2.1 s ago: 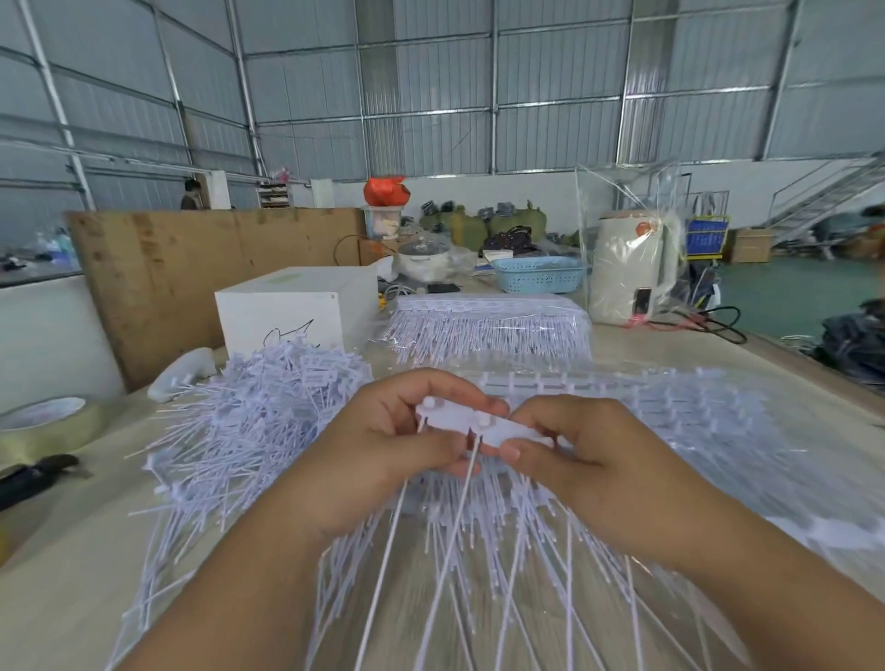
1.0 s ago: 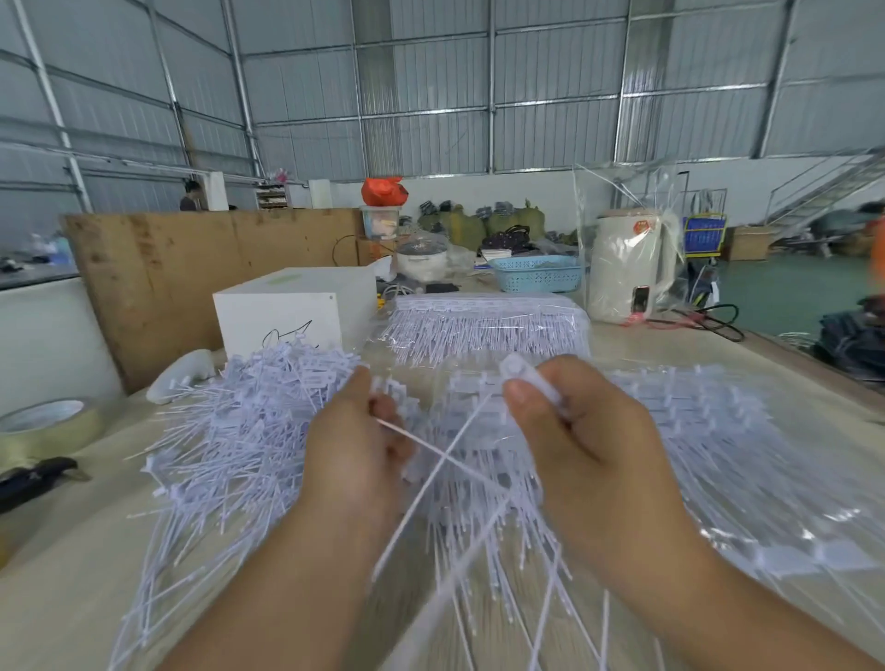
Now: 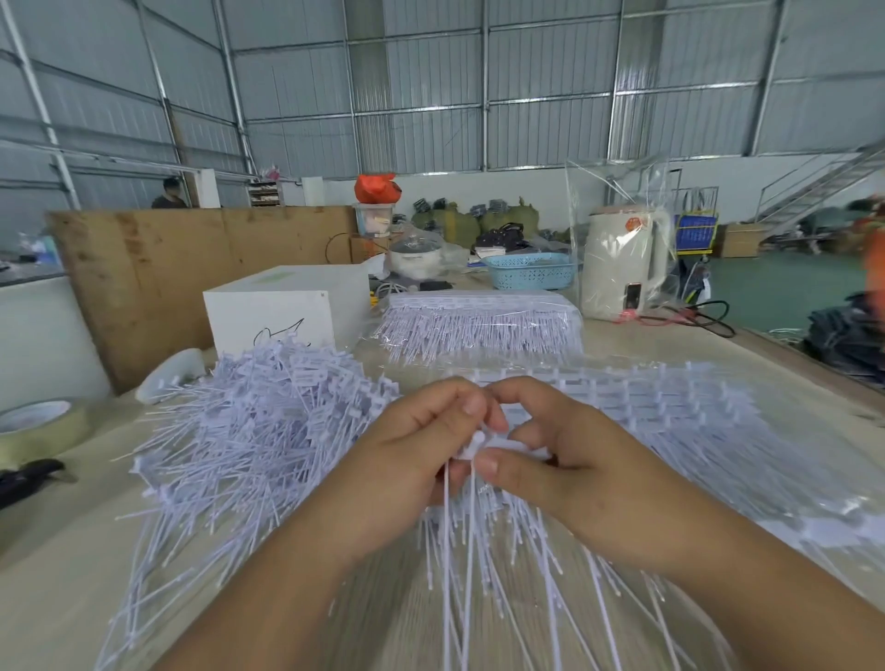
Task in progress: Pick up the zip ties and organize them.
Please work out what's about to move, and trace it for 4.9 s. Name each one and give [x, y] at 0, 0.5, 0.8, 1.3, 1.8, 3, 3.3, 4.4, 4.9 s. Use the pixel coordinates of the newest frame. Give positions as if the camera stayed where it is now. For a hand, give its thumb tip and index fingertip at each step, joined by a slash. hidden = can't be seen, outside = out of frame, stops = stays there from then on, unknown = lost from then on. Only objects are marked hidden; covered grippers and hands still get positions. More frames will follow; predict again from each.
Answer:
bunch of white zip ties: [478, 450] [463, 460] [472, 436] [471, 444] [467, 459] [479, 446] [477, 452] [448, 424] [444, 418]
left hand: [491, 394]/[502, 440] [498, 479]/[447, 478] [509, 453]/[440, 448] [503, 482]/[497, 439] [476, 507]/[496, 481] [502, 468]/[504, 442] [492, 484]/[531, 437] [491, 419]/[467, 412] [464, 392]/[450, 390]
right hand: [475, 464]/[462, 411] [480, 474]/[532, 493] [483, 422]/[526, 459] [485, 455]/[483, 422] [484, 464]/[531, 484] [479, 483]/[482, 356] [471, 533]/[481, 335] [495, 409]/[530, 449] [497, 377]/[524, 424]

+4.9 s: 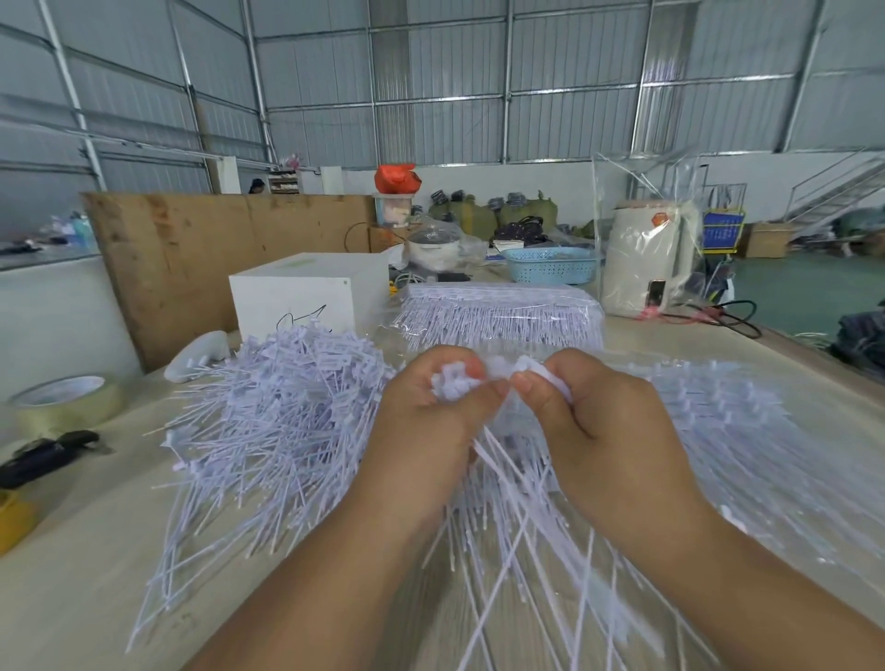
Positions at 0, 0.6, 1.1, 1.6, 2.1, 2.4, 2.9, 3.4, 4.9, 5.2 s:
bunch of white zip ties: [473, 404] [483, 444] [475, 454] [470, 436] [466, 408] [464, 417] [481, 442] [463, 439] [489, 447] [479, 449]
left hand: [492, 379]/[479, 377] [504, 477]/[540, 440] [514, 507]/[516, 464] [513, 451]/[491, 439] [508, 383]/[481, 387] [503, 414]/[498, 403] [516, 449]/[536, 433] [504, 457]/[492, 444] [509, 480]/[542, 437] [525, 472]/[524, 455]
right hand: [530, 364]/[553, 413] [496, 445]/[499, 383] [486, 465]/[537, 461] [507, 452]/[554, 475] [545, 354]/[578, 415] [502, 410]/[513, 404] [508, 437]/[505, 392] [508, 437]/[500, 389] [507, 439]/[510, 387] [507, 447]/[549, 462]

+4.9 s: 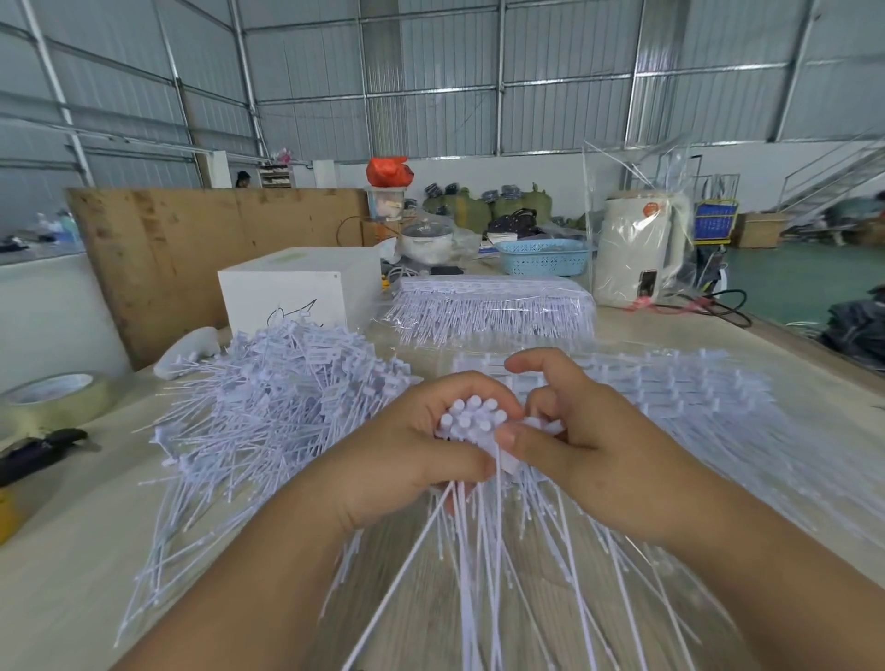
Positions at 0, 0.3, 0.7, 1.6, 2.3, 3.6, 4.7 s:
bunch of white zip ties: [474, 437] [464, 439] [459, 436] [482, 425] [465, 430] [466, 419] [468, 445]
left hand: [495, 469]/[526, 426] [510, 461]/[508, 443] [506, 457]/[490, 438] [524, 445]/[526, 405] [511, 435]/[498, 422] [502, 408]/[503, 389] [499, 477]/[516, 437]
right hand: [492, 429]/[495, 377] [491, 437]/[535, 451] [496, 408]/[496, 387] [508, 421]/[518, 303] [506, 420]/[527, 445] [476, 426]/[489, 351] [477, 471]/[479, 381]

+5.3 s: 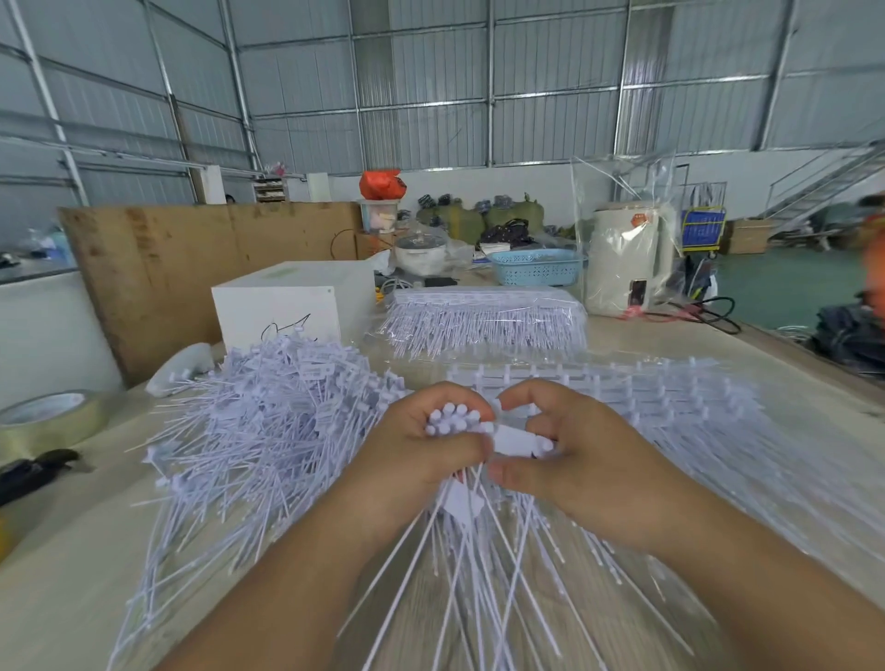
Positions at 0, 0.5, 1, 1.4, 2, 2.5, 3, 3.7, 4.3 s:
bunch of white zip ties: [467, 443] [447, 439] [445, 432] [437, 434] [420, 440] [455, 445] [491, 435] [520, 412] [507, 409]
left hand: [501, 453]/[500, 428] [473, 416]/[462, 406] [440, 391]/[438, 385] [457, 404]/[452, 400] [417, 389]/[409, 386] [480, 391]/[475, 396] [522, 407]/[458, 352] [537, 504]/[565, 493] [505, 426]/[503, 464]
right hand: [478, 466]/[488, 408] [491, 433]/[531, 471] [478, 416]/[498, 439] [471, 423]/[504, 461] [494, 376]/[526, 423] [450, 438]/[443, 471] [480, 430]/[474, 422] [497, 391]/[497, 392] [470, 415]/[481, 438]

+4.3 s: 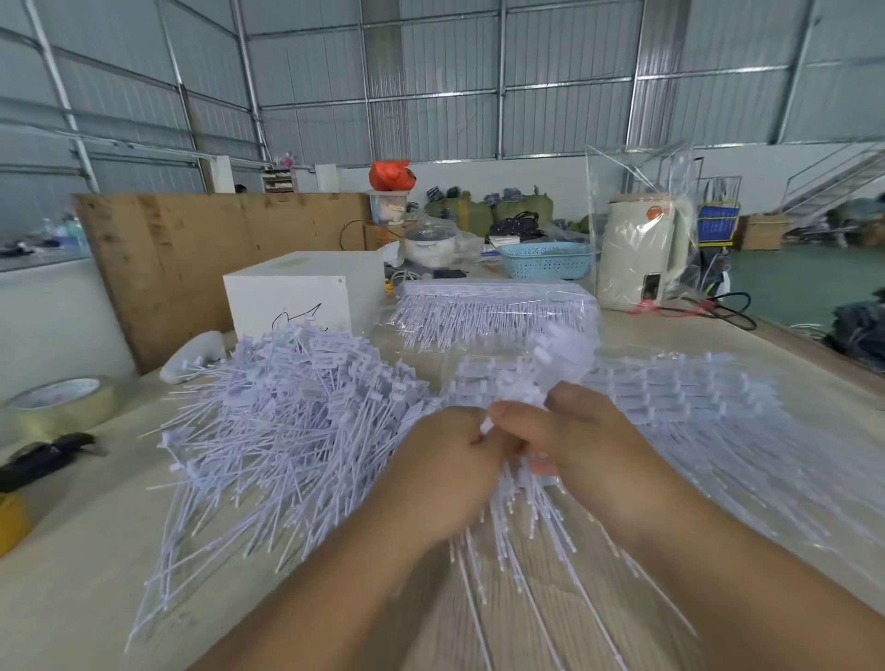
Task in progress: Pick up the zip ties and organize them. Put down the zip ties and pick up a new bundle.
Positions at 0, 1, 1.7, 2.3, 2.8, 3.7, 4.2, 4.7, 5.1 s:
bunch of white zip ties: [526, 401] [363, 364] hidden hidden hidden hidden hidden hidden hidden
strip of white zip ties: hidden hidden hidden hidden hidden [509, 455] [501, 434] [485, 408] [487, 409]
clear plastic bag of zip tie strips: [660, 423] [660, 423] [660, 423] [662, 431] [675, 437] [682, 434] [715, 420] [691, 430] [691, 430]
left hand: [522, 418]/[519, 456] [386, 356]/[384, 362] [410, 405]/[383, 346] [413, 402]/[418, 360] [540, 488]/[526, 423] [489, 426]/[500, 415] [471, 422]/[497, 402] [456, 349]/[481, 356] [480, 399]/[479, 410]
right hand: [488, 406]/[500, 429] [479, 426]/[470, 422] [502, 503]/[523, 507] [483, 473]/[497, 431] [538, 469]/[518, 450] [502, 446]/[513, 446] [486, 440]/[513, 424] [506, 413]/[513, 413] [511, 405]/[536, 437]

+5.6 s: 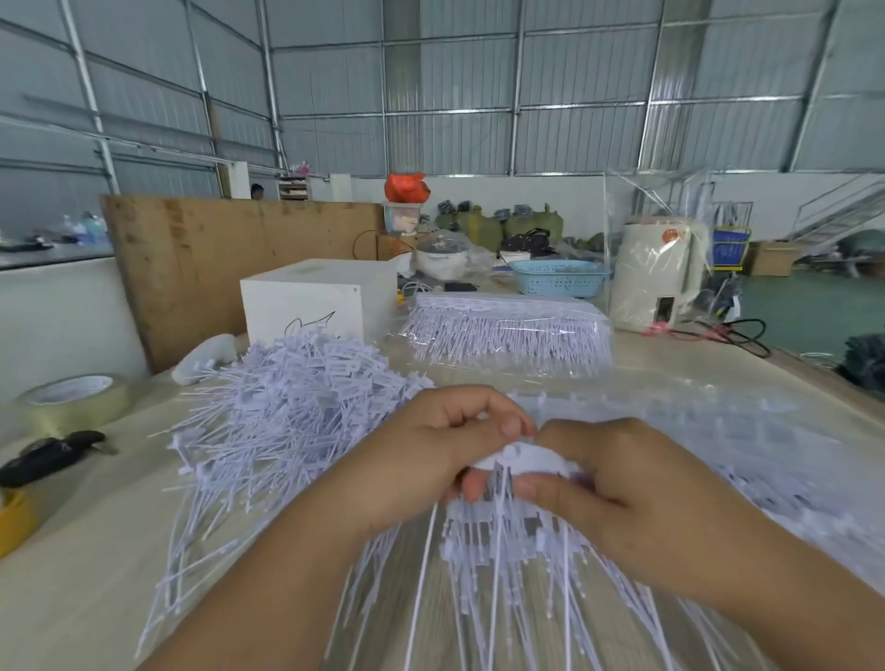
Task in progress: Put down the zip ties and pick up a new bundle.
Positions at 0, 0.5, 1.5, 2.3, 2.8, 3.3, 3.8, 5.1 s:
strip of white zip ties: [514, 463] [533, 412] [520, 454] [504, 443] [505, 448] [512, 495] [506, 478] [536, 433]
left hand: [521, 418]/[538, 439] [436, 370]/[453, 352] [514, 357]/[485, 449] [445, 341]/[458, 428] [424, 338]/[430, 401] [548, 435]/[567, 486] [536, 516]/[489, 487] [495, 402]/[449, 416]
right hand: [508, 484]/[520, 480] [534, 403]/[583, 458] [528, 450]/[566, 487] [486, 429]/[544, 460] [492, 450]/[548, 476] [499, 492]/[494, 437] [507, 496]/[544, 508] [591, 369]/[620, 421]

